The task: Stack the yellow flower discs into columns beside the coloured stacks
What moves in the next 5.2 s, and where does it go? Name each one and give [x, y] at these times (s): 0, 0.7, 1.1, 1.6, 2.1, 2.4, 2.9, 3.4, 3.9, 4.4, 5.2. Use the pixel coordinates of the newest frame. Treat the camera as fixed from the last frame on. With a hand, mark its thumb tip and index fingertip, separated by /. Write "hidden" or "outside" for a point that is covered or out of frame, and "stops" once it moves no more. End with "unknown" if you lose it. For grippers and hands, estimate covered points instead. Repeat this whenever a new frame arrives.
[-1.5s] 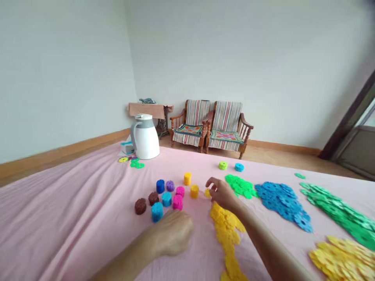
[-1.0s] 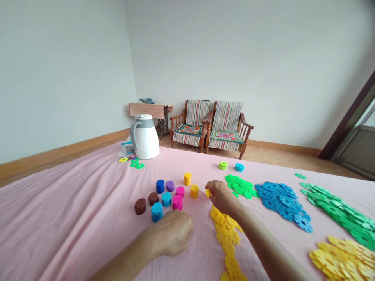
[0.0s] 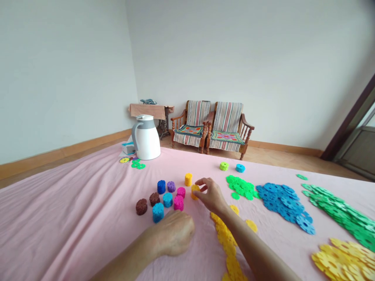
yellow flower disc: hidden [216, 218] [211, 220] [212, 227] [209, 223] [206, 211] [202, 206] [196, 186] stops
left hand: [181, 238]/[182, 248] [182, 238]/[182, 248] [182, 237]/[183, 248] [182, 238]/[182, 249] [182, 236]/[181, 247] [199, 219]/[202, 216] [203, 202]/[202, 212] [210, 229]/[208, 233] [212, 232]/[208, 233] unknown
right hand: [196, 192]/[196, 186] [223, 218]/[217, 209] [219, 225]/[212, 218] [216, 216]/[210, 213] [213, 225]/[210, 221] [212, 211]/[209, 207] [204, 218]/[198, 206] [197, 189]/[198, 183] [197, 191]/[197, 185] [212, 188]/[205, 191] [207, 191]/[204, 196]

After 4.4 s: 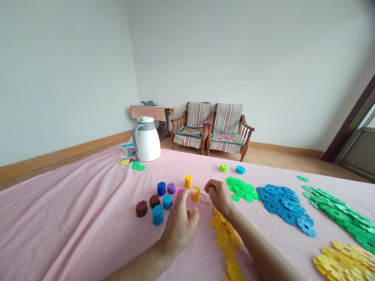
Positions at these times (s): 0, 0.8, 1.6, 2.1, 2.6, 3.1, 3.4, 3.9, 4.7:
right hand: [213, 190]/[205, 192] [207, 193]/[204, 198] [205, 192]/[202, 196] [204, 196]/[202, 203] [204, 197]/[201, 203] [207, 195]/[203, 201] [229, 200]/[222, 203] [245, 232]/[234, 224] [232, 229]/[228, 221]

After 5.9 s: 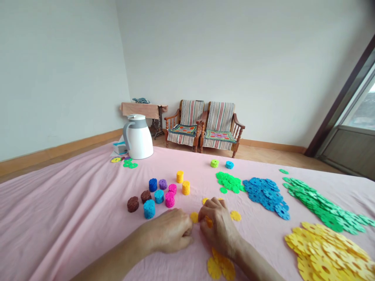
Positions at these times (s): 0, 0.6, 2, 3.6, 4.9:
yellow flower disc: [195, 217] [191, 208] stops
yellow flower disc: hidden hidden [206, 211] [217, 209] [219, 211]
left hand: [188, 237]/[184, 247] [183, 230]/[183, 238] [162, 187]/[168, 193] unknown
right hand: [206, 221]/[199, 223] [202, 218]/[189, 217] [212, 212]/[202, 214] [215, 211]/[211, 209] [219, 215]/[219, 210]

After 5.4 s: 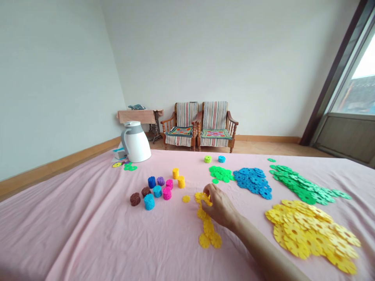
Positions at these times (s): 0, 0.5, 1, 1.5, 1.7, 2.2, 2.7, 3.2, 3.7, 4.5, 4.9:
yellow flower disc: [206, 198] [203, 199] [185, 197] [184, 198] [184, 198] [184, 198] hidden hidden hidden hidden hidden
yellow flower disc: hidden hidden hidden [198, 195] [198, 195] [198, 197] [185, 196] [184, 198] [184, 198] hidden hidden
yellow flower disc: hidden hidden hidden hidden hidden hidden hidden [198, 199] [189, 196] [185, 197] [185, 197]
right hand: [205, 201]/[205, 197] [203, 202]/[202, 198] [189, 200]/[187, 195] [199, 193]/[196, 190] [203, 199]/[198, 193] [201, 198]/[200, 197] [187, 200]/[183, 197] [203, 200]/[201, 196] [195, 195]/[194, 194] [199, 198]/[195, 199] [205, 216]/[199, 211]

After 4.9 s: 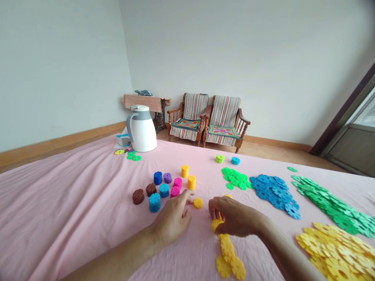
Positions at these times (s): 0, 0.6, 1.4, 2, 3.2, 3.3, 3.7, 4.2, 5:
yellow flower disc: [217, 225] [198, 201] [198, 202] [198, 202] hidden hidden hidden hidden hidden
yellow flower disc: hidden hidden hidden [225, 235] [198, 202] stops
right hand: [222, 231]/[215, 223] [205, 202]/[202, 200] [205, 206]/[201, 200] [229, 246]/[221, 231] [207, 199]/[205, 199] [210, 201]/[205, 198] [211, 203]/[204, 199] [233, 195]/[227, 192] [235, 202]/[231, 199]

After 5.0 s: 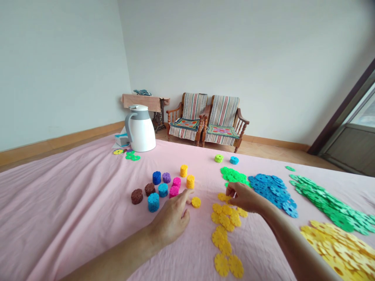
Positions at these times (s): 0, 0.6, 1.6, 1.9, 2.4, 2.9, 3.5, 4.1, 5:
yellow flower disc: [229, 199] [196, 200] [196, 200] [196, 200] hidden hidden hidden hidden hidden
yellow flower disc: [222, 197] hidden [222, 197] [208, 193] [196, 200] [197, 201] [197, 201] hidden hidden
yellow flower disc: hidden hidden [217, 208] [217, 208] [217, 208] [217, 208] [203, 195] [197, 199] [197, 200]
left hand: [184, 211]/[196, 192] [185, 210]/[197, 191] [183, 211]/[196, 191] [184, 212]/[196, 190] [186, 211]/[197, 188] [184, 211]/[194, 204] [182, 214]/[196, 210] stops
right hand: [233, 202]/[229, 198] [202, 201]/[202, 200] [224, 199]/[224, 196] [213, 194]/[213, 193] [201, 200]/[201, 199] [222, 209]/[217, 203] [208, 194]/[208, 194] [202, 200]/[203, 198] [221, 220]/[218, 215]

